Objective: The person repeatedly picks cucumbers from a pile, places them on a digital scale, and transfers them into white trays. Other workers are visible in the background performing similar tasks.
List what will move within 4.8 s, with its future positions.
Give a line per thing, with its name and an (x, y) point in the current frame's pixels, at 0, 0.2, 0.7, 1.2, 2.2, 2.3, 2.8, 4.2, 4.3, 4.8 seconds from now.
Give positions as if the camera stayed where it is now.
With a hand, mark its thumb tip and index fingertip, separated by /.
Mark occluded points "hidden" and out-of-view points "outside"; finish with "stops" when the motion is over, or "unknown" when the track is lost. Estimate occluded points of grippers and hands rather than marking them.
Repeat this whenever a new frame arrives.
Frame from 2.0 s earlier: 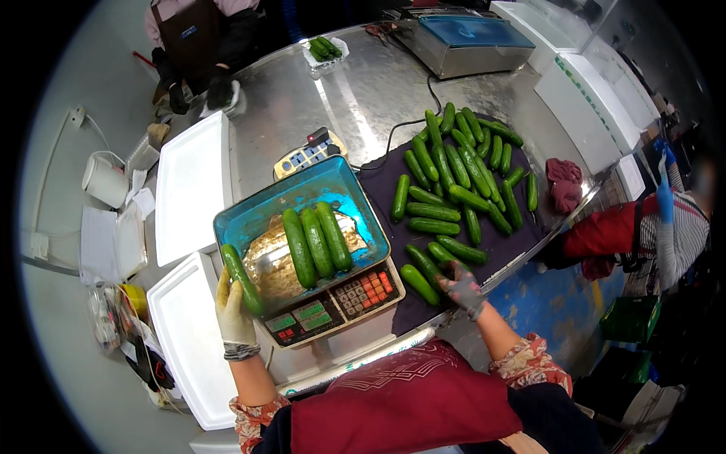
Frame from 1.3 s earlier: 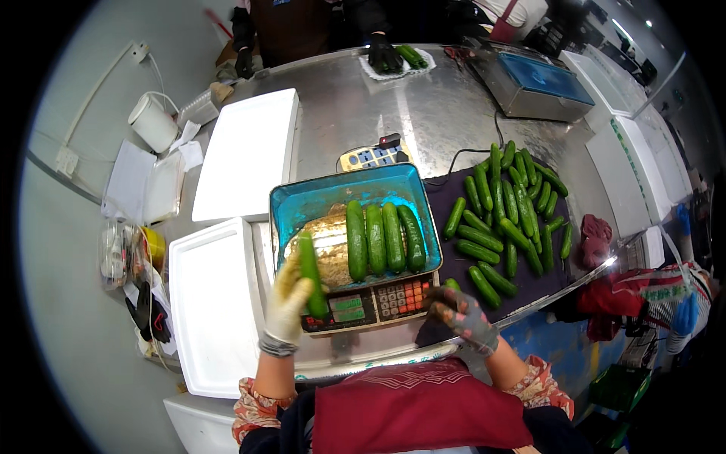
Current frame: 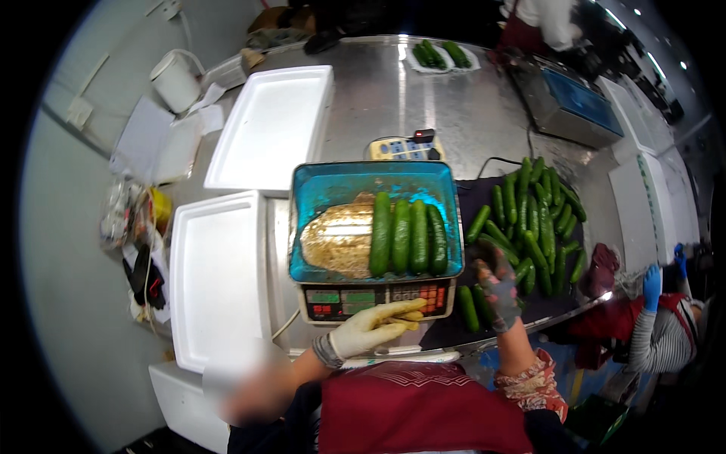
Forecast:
bunch of green cucumbers: (400, 236) (400, 236) (400, 236) (400, 236) (400, 236) (400, 236) (400, 236) (402, 227) (399, 223) (348, 207)
green cucumber: (438, 238) (434, 239) (499, 249) hidden hidden hidden hidden hidden hidden hidden
small green cucumber: (478, 224) (478, 224) (478, 224) (476, 216) (461, 217) (461, 217) (436, 243) (429, 225) (423, 220) (366, 224)
left hand: (405, 329)/(420, 301) (406, 317)/(418, 293) (356, 268)/(364, 250) (373, 280)/(380, 264) (368, 286)/(379, 271) (368, 286)/(379, 271) (356, 283)/(368, 264) (393, 215)/(391, 216) (393, 216)/(391, 210) (365, 241)/(349, 180)
right hand: (476, 264)/(478, 244) (442, 254)/(451, 229) (494, 259)/(509, 240) (457, 238)/(458, 230) (447, 237)/(449, 225) (451, 234)/(453, 223) (471, 251)/(465, 235) (426, 224)/(417, 214) (421, 224)/(418, 208) (364, 254)/(373, 196)

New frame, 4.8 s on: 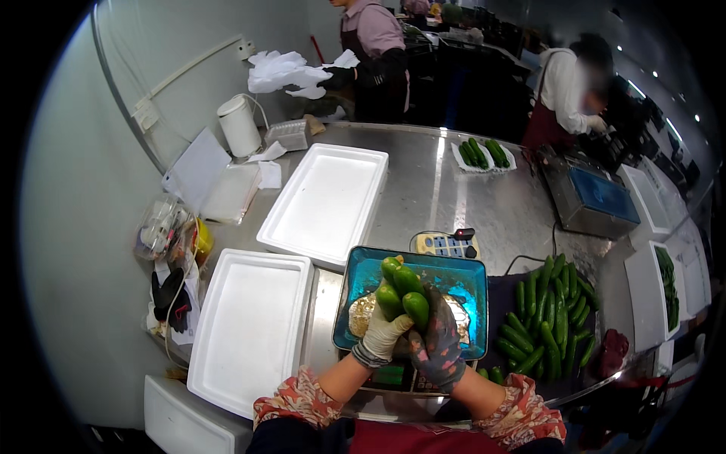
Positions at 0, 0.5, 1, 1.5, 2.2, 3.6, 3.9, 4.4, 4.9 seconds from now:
bunch of green cucumbers: (403, 293) (369, 271) (313, 204) (324, 181) stops
green cucumber: (484, 388) (484, 388) (484, 388) (484, 388) (484, 388) (481, 367) (483, 370) (491, 377) (499, 349)
long green cucumber: hidden hidden hidden hidden hidden hidden (548, 292) (573, 284) (534, 355)
left hand: (415, 322)/(402, 269) (330, 265)/(380, 241) (289, 199)/(311, 192) (304, 193)/(316, 203) (386, 234)/(392, 225) (499, 376)/(500, 375) (501, 378)/(500, 376) (505, 387)/(501, 378) (523, 359)/(517, 340)
right hand: (409, 332)/(425, 287) (416, 308)/(423, 266) (532, 357)/(541, 343) (517, 387)/(525, 375) (520, 365)/(522, 356) (543, 312)/(548, 293) (555, 287)/(559, 284) (581, 291)/(579, 287) (557, 328)/(548, 326)

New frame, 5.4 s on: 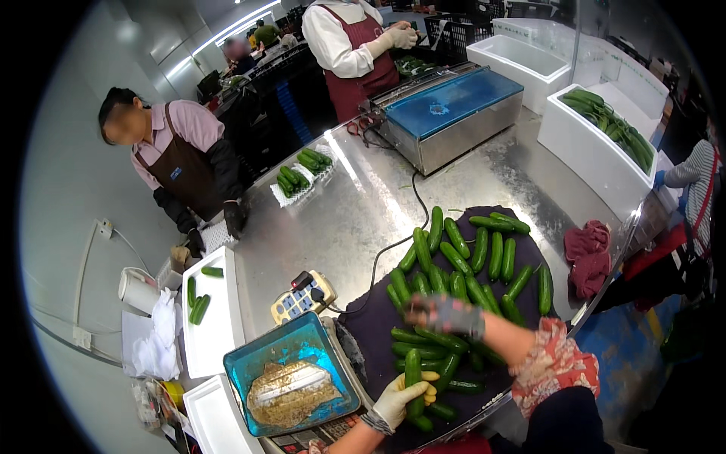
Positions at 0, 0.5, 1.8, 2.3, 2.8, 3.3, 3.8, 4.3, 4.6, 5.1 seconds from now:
green cucumber: (414, 380) (404, 392) (400, 415) (400, 411) (391, 419) (376, 420) (384, 416) (391, 413) (395, 416) (379, 425)
dark green cucumber: hidden hidden (515, 318) (445, 359) (413, 416) (396, 417) (405, 412) (410, 408) (414, 410) (397, 420)
long green cucumber: hidden hidden hidden hidden hidden hidden (454, 289) (472, 292) stops
left hand: (426, 383)/(434, 376) (419, 396)/(425, 396) (409, 412)/(420, 418) (403, 410)/(422, 385) (389, 418)/(421, 394) (373, 417)/(404, 393) (385, 413)/(411, 390) (394, 408)/(418, 384) (400, 411)/(418, 387) (360, 424)/(405, 391)
right hand: (419, 315)/(405, 299) (414, 240)/(421, 226) (538, 273)/(536, 272) (458, 383)/(456, 359) (475, 328)/(479, 307) (460, 276)/(469, 247) (447, 295)/(442, 277) (495, 281)/(487, 269) (441, 351)/(443, 330) (473, 367)/(463, 354)

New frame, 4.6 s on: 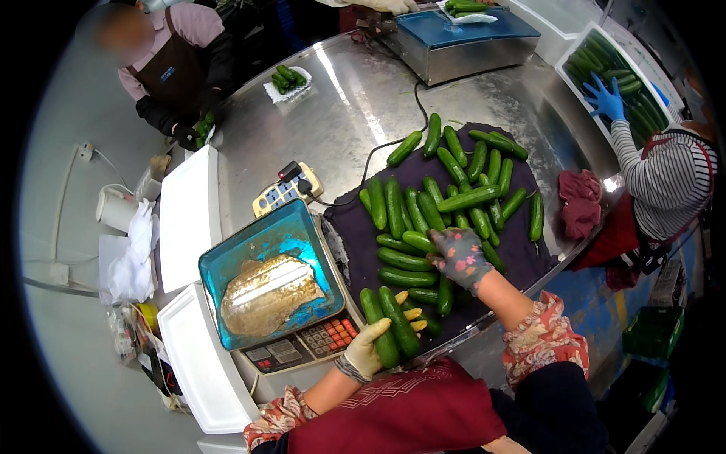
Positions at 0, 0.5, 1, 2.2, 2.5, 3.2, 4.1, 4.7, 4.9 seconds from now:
green cucumber: (379, 327) (364, 334) (308, 355) (247, 329) (246, 313) (252, 302) stops
dark green cucumber: (399, 321) (384, 328) (326, 345) (262, 319) (262, 308) (264, 295) stops
light green cucumber: hidden hidden (393, 327) (282, 294) (284, 296) (278, 295) stops
slender green cucumber: (420, 318) (420, 318) (408, 310) (319, 286) (296, 278) (303, 281) stops
green cucumber: hidden hidden hidden hidden hidden (402, 325) (333, 326) (308, 371) (305, 372)
left hand: (385, 319)/(403, 296) (344, 331)/(391, 297) (281, 352)/(328, 313) (246, 313)/(263, 303) (249, 303)/(259, 292) (225, 312)/(227, 290) (290, 355)/(281, 322) (335, 378)/(338, 360) (334, 378)/(341, 356)
right hand: (429, 259)/(432, 237) (462, 280)/(452, 264) (419, 331)/(413, 313) (295, 314)/(290, 281) (295, 302)/(299, 273) (366, 324)/(363, 311) (368, 314)/(371, 286) (319, 358)/(314, 340) (318, 373)/(310, 354)

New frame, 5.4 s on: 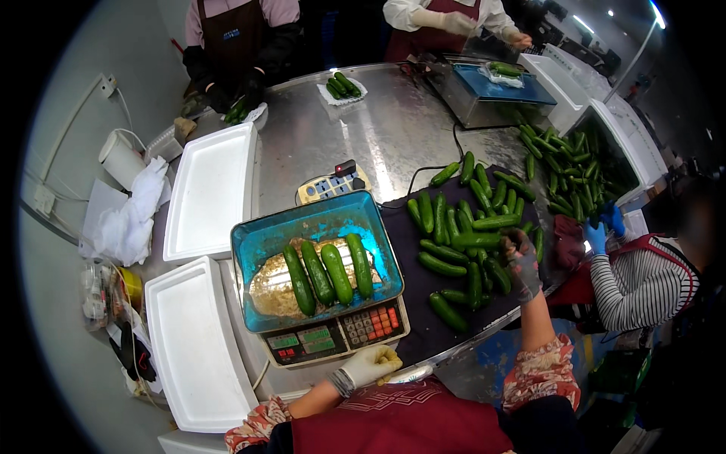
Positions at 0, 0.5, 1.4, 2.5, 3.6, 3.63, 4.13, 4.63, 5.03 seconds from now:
green cucumber: (299, 279) (299, 279) (299, 279) (299, 279) (265, 298) (264, 301) (266, 315) (275, 311) (272, 313)
green cucumber: (442, 264) (433, 263) (364, 266) stops
green cucumber: hidden hidden hidden hidden (434, 204) (435, 203) (373, 270) (438, 268) (438, 268)
left hand: (399, 363)/(396, 365) (388, 353)/(389, 354) (385, 354)/(390, 355) (294, 304)/(298, 295) (255, 302)/(263, 277) (253, 305)/(261, 280) (259, 313)/(276, 296) (267, 310)/(282, 299) (265, 313)/(276, 307)
right hand: (499, 245)/(496, 235) (440, 281)/(443, 262) (627, 188)/(626, 160) (388, 287)/(383, 266) (439, 214)/(443, 198) (444, 212)/(447, 198) (388, 225)/(366, 228) (432, 229)/(431, 224) (430, 181)/(430, 178)

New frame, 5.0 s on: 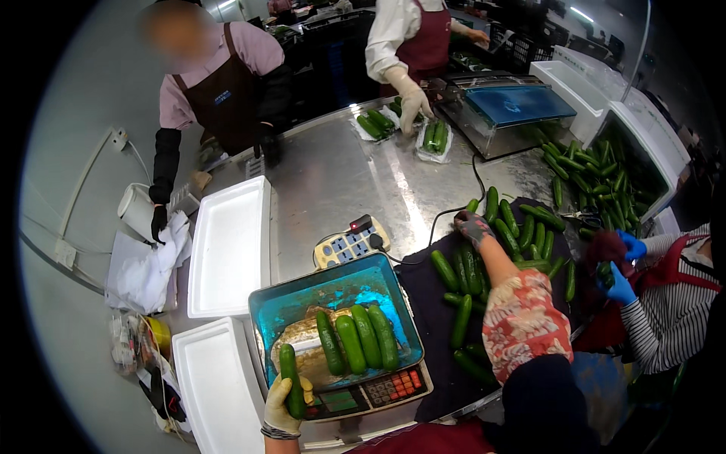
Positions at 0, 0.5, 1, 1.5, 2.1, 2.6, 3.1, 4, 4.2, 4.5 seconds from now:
green cucumber: (292, 380) (300, 383) (308, 392) hidden hidden hidden hidden hidden hidden hidden
dark green cucumber: (329, 342) (329, 342) (329, 342) (329, 342) (329, 342) (318, 338) (307, 349) (307, 338) stops
green cucumber: (468, 210) (405, 292) (364, 336) (370, 337) (370, 337) (367, 324) (322, 336) hidden hidden hidden
left hand: (285, 381)/(297, 373) (296, 383)/(308, 373) (303, 395)/(316, 379) (415, 435)/(424, 400) (398, 425)/(407, 399) (341, 368)/(332, 349) (326, 373)/(305, 347) (317, 367)/(314, 339) stops
right hand: (450, 224)/(450, 219) (417, 320)/(409, 310) (376, 372)/(364, 348) (483, 324)/(474, 313) (442, 326)/(442, 299) (378, 361)/(365, 341) (350, 365)/(341, 345) (426, 360)/(420, 344) (442, 354)/(441, 337) (461, 310)/(476, 289)

